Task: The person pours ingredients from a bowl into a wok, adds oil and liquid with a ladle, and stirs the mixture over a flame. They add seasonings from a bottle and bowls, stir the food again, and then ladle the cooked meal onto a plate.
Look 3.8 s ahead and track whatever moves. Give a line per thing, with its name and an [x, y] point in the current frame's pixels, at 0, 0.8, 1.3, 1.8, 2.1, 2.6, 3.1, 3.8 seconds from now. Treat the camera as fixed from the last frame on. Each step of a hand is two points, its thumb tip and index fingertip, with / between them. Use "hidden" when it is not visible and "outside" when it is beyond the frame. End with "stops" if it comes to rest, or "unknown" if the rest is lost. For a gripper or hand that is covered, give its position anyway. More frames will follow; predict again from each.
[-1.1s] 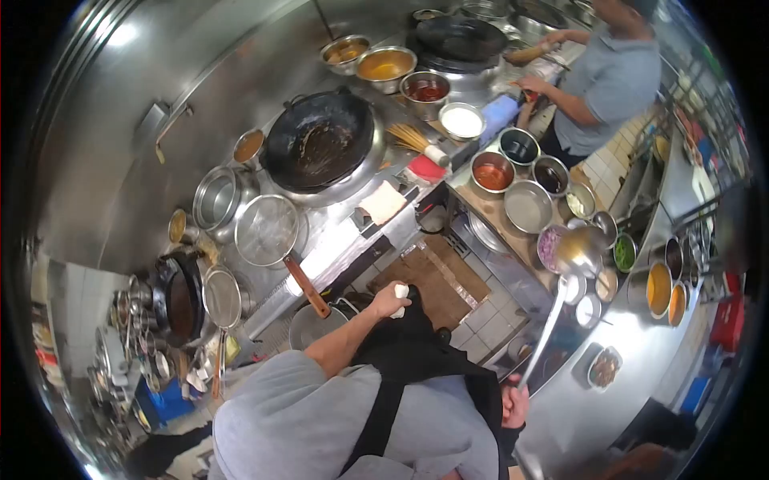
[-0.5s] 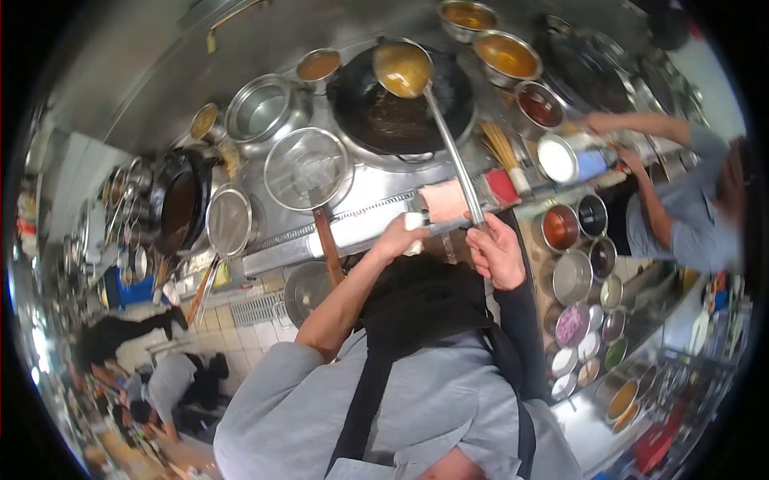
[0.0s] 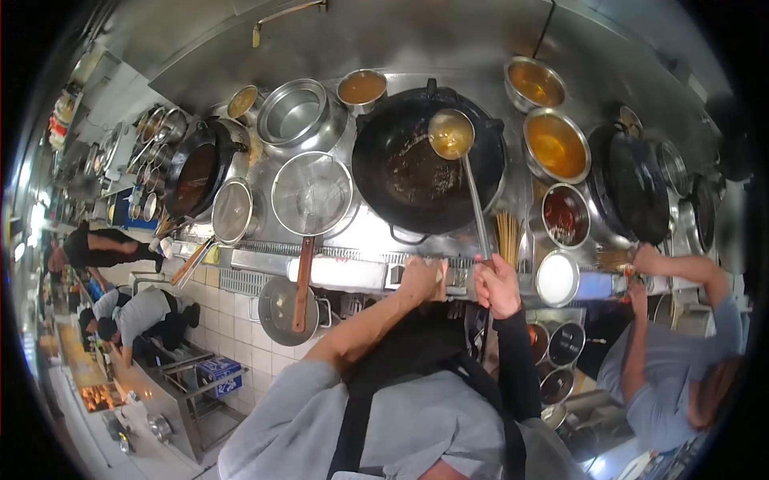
long-handled steel ladle: [465, 162] [367, 95] [301, 118] [333, 109] [398, 140] [469, 176] [366, 108] [295, 126]
small white cloth: [437, 275] [418, 279] [418, 279] [418, 279] [418, 279] [418, 279] [418, 279] hidden
left hand: [437, 281]/[434, 264] [356, 394]/[352, 390] [320, 351]/[319, 350] [342, 370]/[343, 368] [331, 341]/[332, 341] [322, 335]/[325, 337] [315, 345]/[317, 343] [331, 390]/[333, 393]
right hand: [477, 266]/[476, 259] [370, 113]/[374, 112] [310, 152]/[316, 152] [376, 145]/[369, 151] [432, 164]/[428, 172] [491, 252]/[495, 265] [383, 207]/[387, 204] [316, 145]/[313, 148]

